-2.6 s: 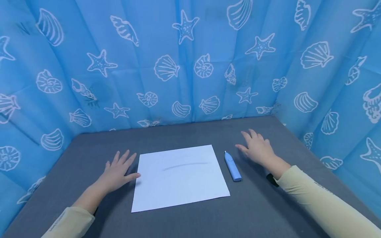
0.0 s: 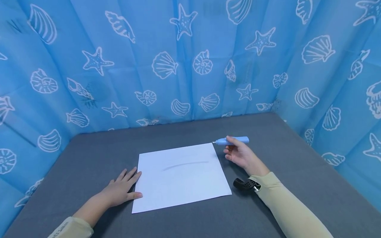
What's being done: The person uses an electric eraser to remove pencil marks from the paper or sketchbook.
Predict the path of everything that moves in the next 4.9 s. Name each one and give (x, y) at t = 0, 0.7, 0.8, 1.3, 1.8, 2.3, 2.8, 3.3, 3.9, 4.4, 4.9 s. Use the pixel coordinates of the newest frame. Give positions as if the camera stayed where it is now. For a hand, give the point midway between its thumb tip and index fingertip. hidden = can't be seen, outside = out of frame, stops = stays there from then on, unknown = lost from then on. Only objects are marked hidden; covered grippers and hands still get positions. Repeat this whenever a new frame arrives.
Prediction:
blue electric eraser: (232, 141) (229, 148) (227, 148) (225, 147) stops
right hand: (230, 139) (224, 153) (224, 153) (222, 154) stops

